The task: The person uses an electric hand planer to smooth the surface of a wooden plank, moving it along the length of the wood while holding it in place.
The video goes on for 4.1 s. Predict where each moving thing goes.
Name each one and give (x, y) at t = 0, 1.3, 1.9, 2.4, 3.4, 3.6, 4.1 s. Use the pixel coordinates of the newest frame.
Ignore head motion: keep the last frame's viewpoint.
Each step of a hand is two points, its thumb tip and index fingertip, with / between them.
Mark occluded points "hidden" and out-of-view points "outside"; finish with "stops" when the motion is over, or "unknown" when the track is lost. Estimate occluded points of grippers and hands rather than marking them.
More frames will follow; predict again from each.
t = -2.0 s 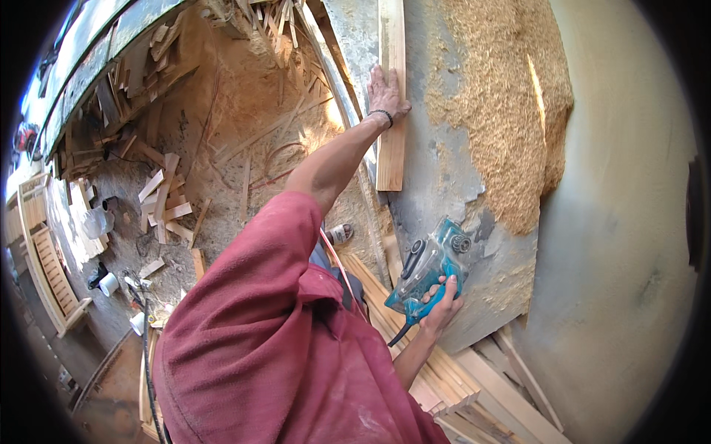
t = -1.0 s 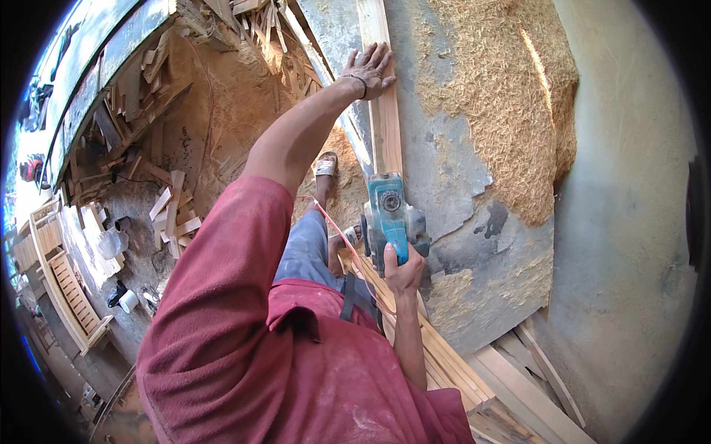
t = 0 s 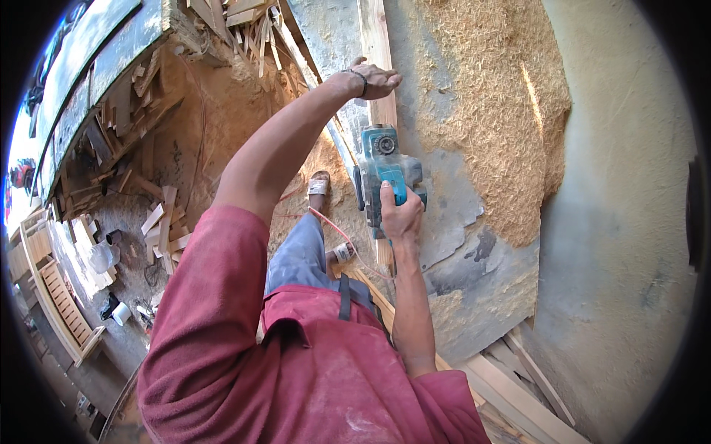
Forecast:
teal electric hand planer: (387, 178) (383, 107) (376, 24) outside outside outside outside
long pale wooden plank: (378, 55) (378, 50) (384, 100) (380, 59) (385, 26) (374, 10) (378, 25)
left hand: (399, 79)/(400, 75) (414, 257)/(424, 245) (418, 238)/(428, 223) (419, 226)/(434, 209) (423, 239)/(432, 230) (420, 229)/(430, 215) (421, 236)/(429, 219)
right hand: (386, 182)/(388, 192) (383, 98)/(379, 116) (374, 0)/(375, 20) outside outside outside outside

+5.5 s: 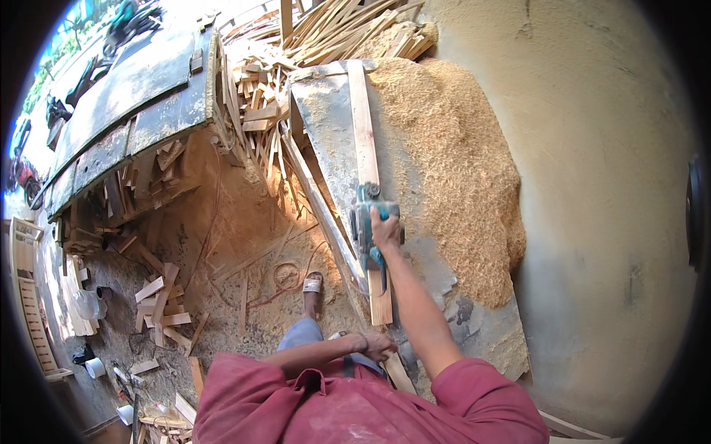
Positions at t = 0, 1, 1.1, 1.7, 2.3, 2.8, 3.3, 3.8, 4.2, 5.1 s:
teal electric hand planer: (374, 225) (419, 371) (422, 375) (431, 351) (438, 338) (441, 333) (440, 351) stops
long pale wooden plank: (367, 166) (371, 183) (367, 185) (313, 213) (302, 228) (280, 268) (325, 294) (443, 405) hidden (387, 426)
left hand: (385, 357)/(391, 350) (394, 291)/(362, 272) (386, 292)/(357, 271) (307, 299)/(309, 295) (289, 319)/(280, 316) (271, 361)/(262, 358) (234, 359)/(217, 345) (222, 261)/(186, 250) (335, 311)/(348, 311) (180, 308)/(178, 308)
right hand: (372, 208)/(376, 221) (439, 367)/(429, 370) (443, 369)/(433, 372) (445, 338)/(435, 349) (447, 331)/(444, 340) (455, 324)/(461, 323) (354, 301)/(342, 282) outside outside (380, 389)/(375, 405)

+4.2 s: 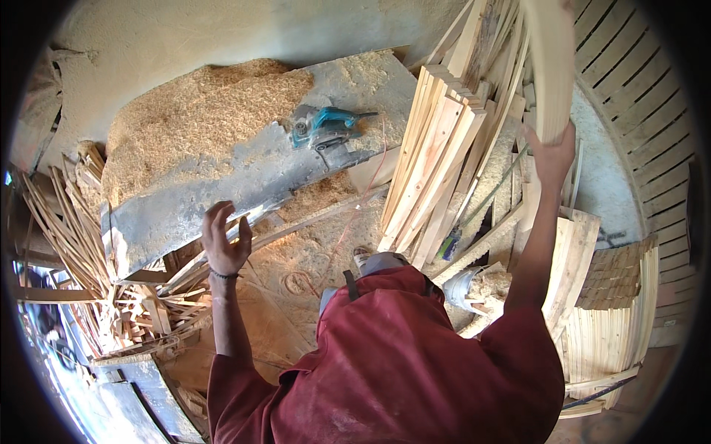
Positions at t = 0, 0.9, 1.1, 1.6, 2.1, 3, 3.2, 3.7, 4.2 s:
long pale wooden plank: (552, 72) (425, 181) (411, 172) hidden hidden hidden hidden hidden hidden
left hand: (241, 217)/(231, 204) (329, 383)/(332, 386) (369, 372)/(369, 374) (423, 327)/(417, 333) (406, 392)/(406, 389) (458, 399)/(460, 392) (439, 409)/(446, 399) (460, 413)/(459, 404) (471, 420)/(471, 413)
right hand: (525, 125)/(553, 112) (394, 186)/(415, 191) (399, 177)/(413, 186) (335, 237)/(339, 233) (297, 363)/(297, 360) (350, 425)/(346, 419) (368, 431)/(365, 426) outside (390, 438)/(385, 433)

